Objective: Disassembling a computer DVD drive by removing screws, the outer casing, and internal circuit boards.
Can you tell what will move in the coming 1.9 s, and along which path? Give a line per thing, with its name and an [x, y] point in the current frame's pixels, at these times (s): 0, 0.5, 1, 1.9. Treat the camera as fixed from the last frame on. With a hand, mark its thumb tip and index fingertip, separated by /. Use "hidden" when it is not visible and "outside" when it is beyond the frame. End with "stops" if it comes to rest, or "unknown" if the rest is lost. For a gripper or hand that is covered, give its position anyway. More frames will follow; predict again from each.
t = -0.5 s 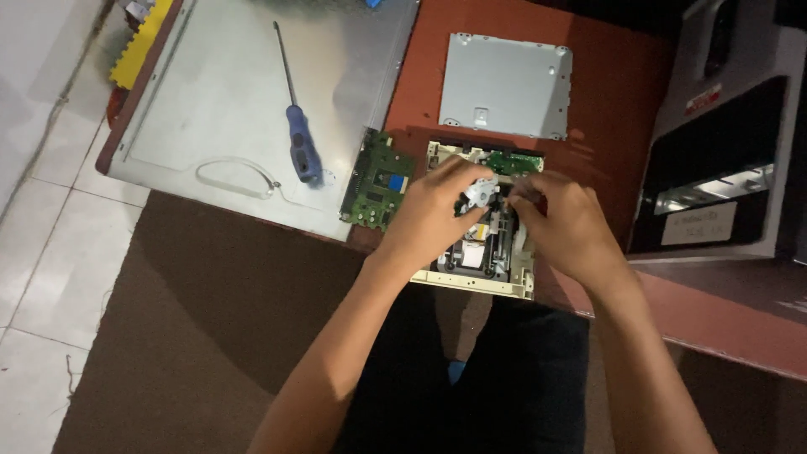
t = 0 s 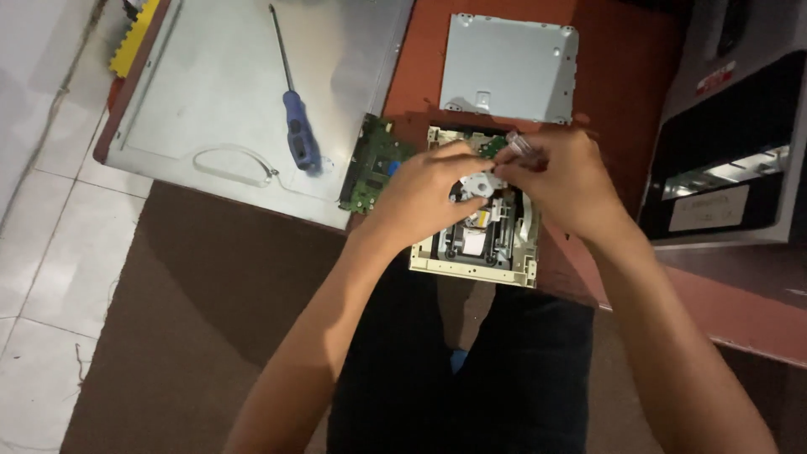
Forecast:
small screwdriver with clear handle: [521, 148] [639, 202] [640, 278] [621, 284]
left hand: [479, 198]/[491, 167] [468, 205]/[474, 193] stops
right hand: [498, 176]/[501, 163] [603, 201]/[601, 197] [603, 271]/[602, 270] [594, 275]/[594, 282]

